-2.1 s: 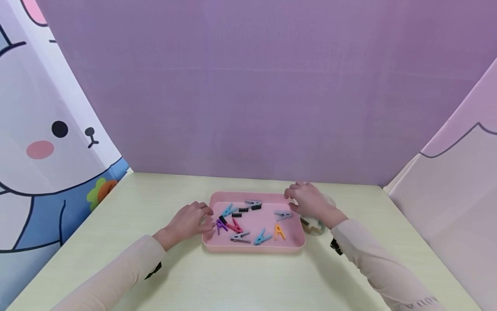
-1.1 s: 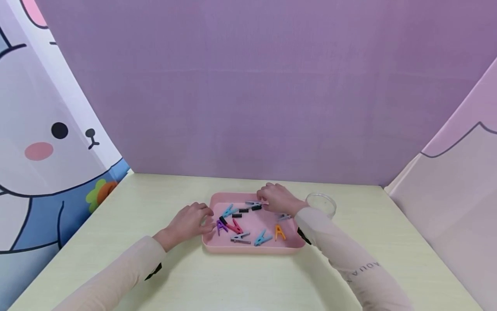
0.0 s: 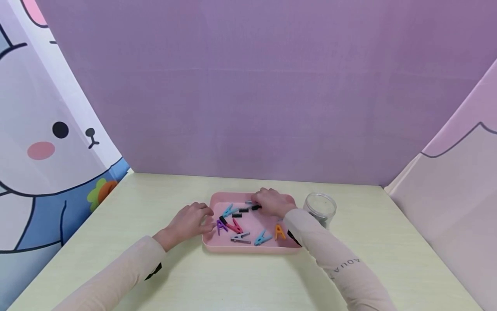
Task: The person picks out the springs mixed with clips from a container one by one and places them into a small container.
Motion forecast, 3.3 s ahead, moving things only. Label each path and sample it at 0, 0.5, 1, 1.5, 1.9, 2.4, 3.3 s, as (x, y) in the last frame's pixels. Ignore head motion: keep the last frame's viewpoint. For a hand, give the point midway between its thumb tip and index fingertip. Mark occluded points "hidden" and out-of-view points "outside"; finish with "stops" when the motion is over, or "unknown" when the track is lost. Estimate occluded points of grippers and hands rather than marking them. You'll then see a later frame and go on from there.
black spring: (256, 207) (256, 208) (256, 210) (256, 207) (259, 206) (275, 204) hidden
right hand: (256, 209) (256, 210) (254, 211) (255, 209) (257, 207) (274, 207) unknown

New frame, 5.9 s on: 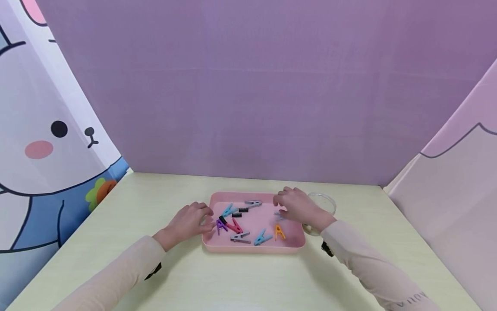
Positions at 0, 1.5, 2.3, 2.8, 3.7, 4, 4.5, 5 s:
right hand: (276, 211) (242, 207) stops

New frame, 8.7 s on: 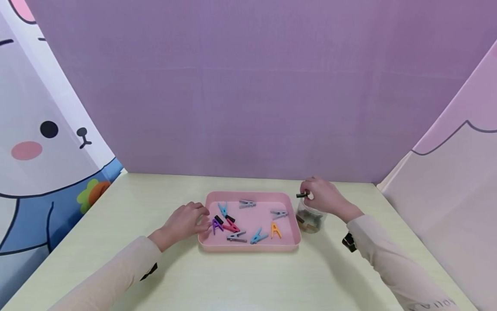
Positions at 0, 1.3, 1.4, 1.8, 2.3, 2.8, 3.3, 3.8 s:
black spring: (301, 195) (313, 204) (316, 207) hidden hidden hidden hidden hidden
right hand: (303, 197) (314, 204) (314, 204) (313, 203) (305, 198) (287, 201) (267, 212) unknown

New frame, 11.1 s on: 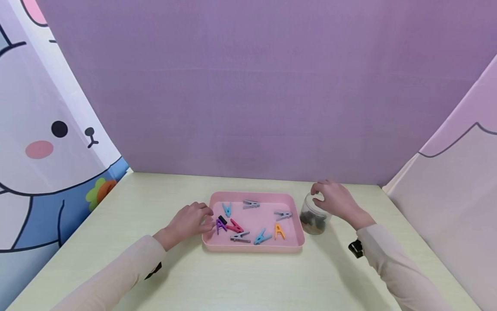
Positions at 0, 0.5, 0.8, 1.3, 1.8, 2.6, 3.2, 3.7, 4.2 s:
right hand: (312, 199) (293, 201) (281, 208) (260, 216) (237, 224) (220, 220) (219, 226) (220, 226) (223, 221)

